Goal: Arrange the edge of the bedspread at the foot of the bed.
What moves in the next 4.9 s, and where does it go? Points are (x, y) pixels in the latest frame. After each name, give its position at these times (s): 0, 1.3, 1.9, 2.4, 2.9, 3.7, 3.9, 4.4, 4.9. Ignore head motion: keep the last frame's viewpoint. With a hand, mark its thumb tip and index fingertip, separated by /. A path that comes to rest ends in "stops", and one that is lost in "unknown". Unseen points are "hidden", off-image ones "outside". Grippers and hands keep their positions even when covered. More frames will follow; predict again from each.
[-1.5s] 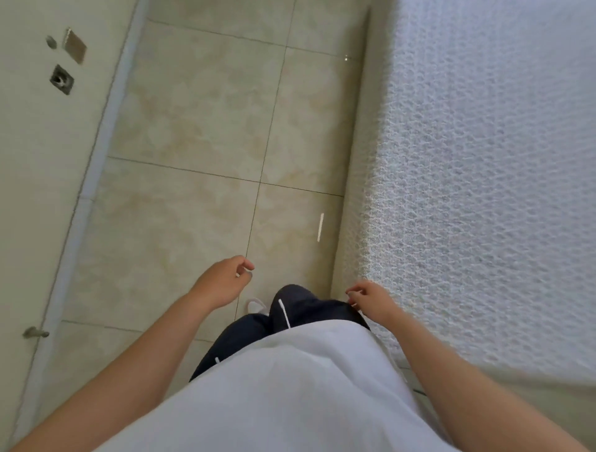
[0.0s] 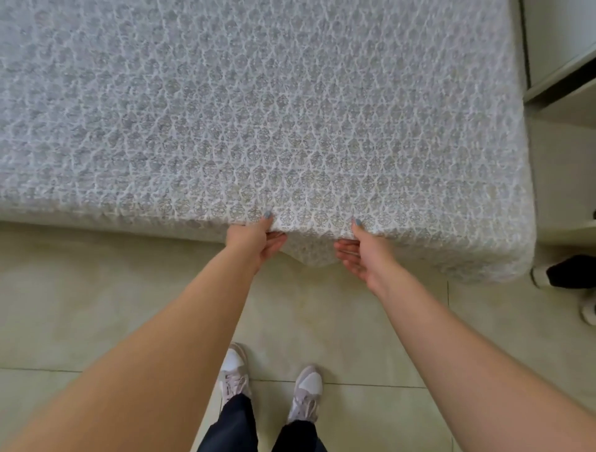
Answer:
light gray quilted bedspread: (270, 116) outside outside outside outside outside outside outside outside
left hand: (276, 216)/(273, 227) (254, 238)/(259, 266) (137, 197)/(152, 213) (11, 179)/(27, 201) outside outside outside outside outside
right hand: (351, 220)/(336, 241) (358, 247)/(340, 282) (229, 231)/(218, 237) (93, 179)/(102, 202) (52, 210)/(31, 230) (47, 217)/(35, 224) outside outside outside

